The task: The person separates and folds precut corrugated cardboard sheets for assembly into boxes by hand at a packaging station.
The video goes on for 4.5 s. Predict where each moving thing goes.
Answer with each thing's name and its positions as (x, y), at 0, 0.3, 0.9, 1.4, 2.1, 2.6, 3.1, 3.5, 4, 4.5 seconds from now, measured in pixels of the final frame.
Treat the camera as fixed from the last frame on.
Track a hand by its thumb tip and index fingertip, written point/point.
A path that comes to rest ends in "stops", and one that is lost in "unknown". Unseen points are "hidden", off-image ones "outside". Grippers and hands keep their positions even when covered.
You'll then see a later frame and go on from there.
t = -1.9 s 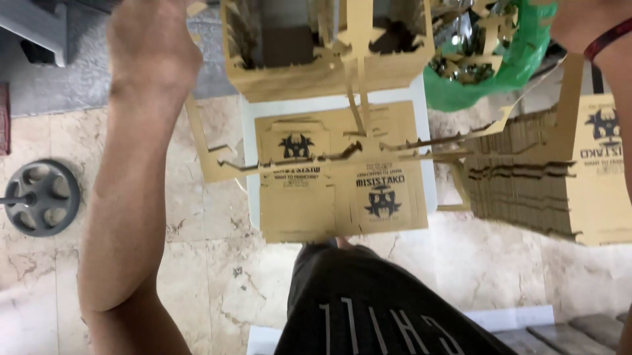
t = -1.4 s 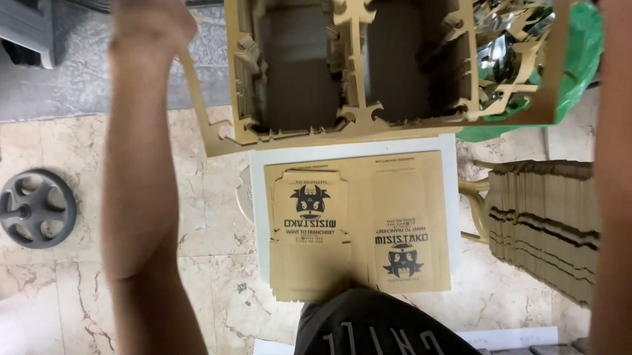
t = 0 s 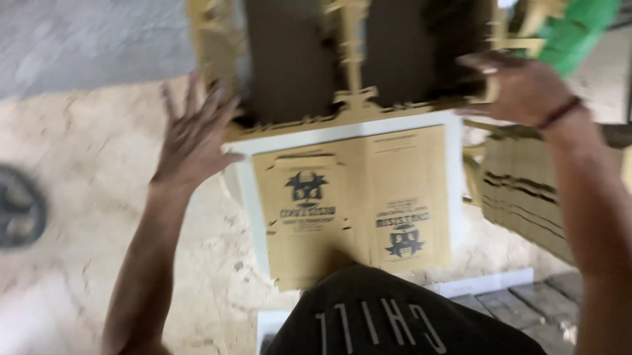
left hand: (246, 156)/(236, 93) (238, 147)/(246, 96) (236, 144)/(238, 125) (234, 144)/(239, 116) (229, 155)/(202, 87) (228, 150)/(223, 108) (227, 145)/(220, 102) stops
right hand: (463, 112)/(470, 60) (462, 113)/(458, 76) (471, 99)/(471, 86) (466, 105)/(461, 81) (490, 109)/(500, 57) (474, 98)/(469, 55) (495, 98)/(509, 77) (477, 102)/(473, 68) (474, 104)/(472, 71) (500, 95)/(485, 62)

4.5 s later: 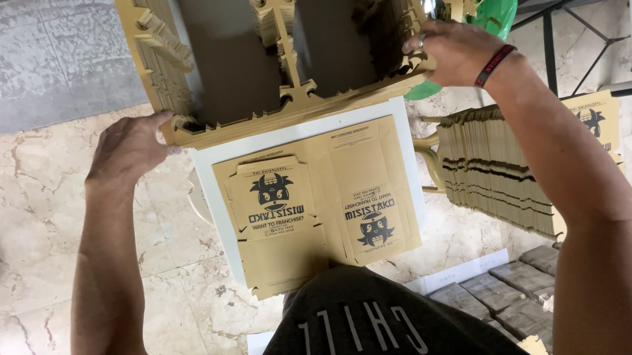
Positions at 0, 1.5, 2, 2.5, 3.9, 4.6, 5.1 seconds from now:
die-cut cardboard offcut frame: (286, 44) (288, 50) (292, 53) (288, 54) (299, 46) (299, 39) (303, 23)
left hand: (181, 150)/(170, 109) (178, 154)/(173, 114) (180, 156)/(173, 117) (182, 156)/(174, 116) (396, 102)/(402, 95) (407, 92)/(399, 89) (408, 76)/(410, 44)

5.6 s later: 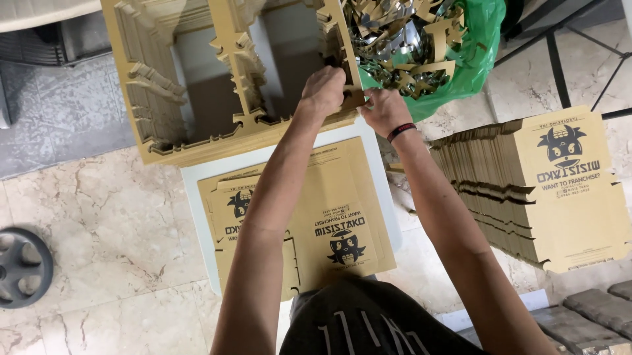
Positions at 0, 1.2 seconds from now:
die-cut cardboard offcut frame: (233, 54) (225, 69)
small bunch of printed cardboard box blanks: (255, 237) (253, 259)
left hand: (335, 93)/(337, 95) (227, 321)/(229, 325)
right hand: (360, 108)/(365, 102) (292, 286)/(293, 285)

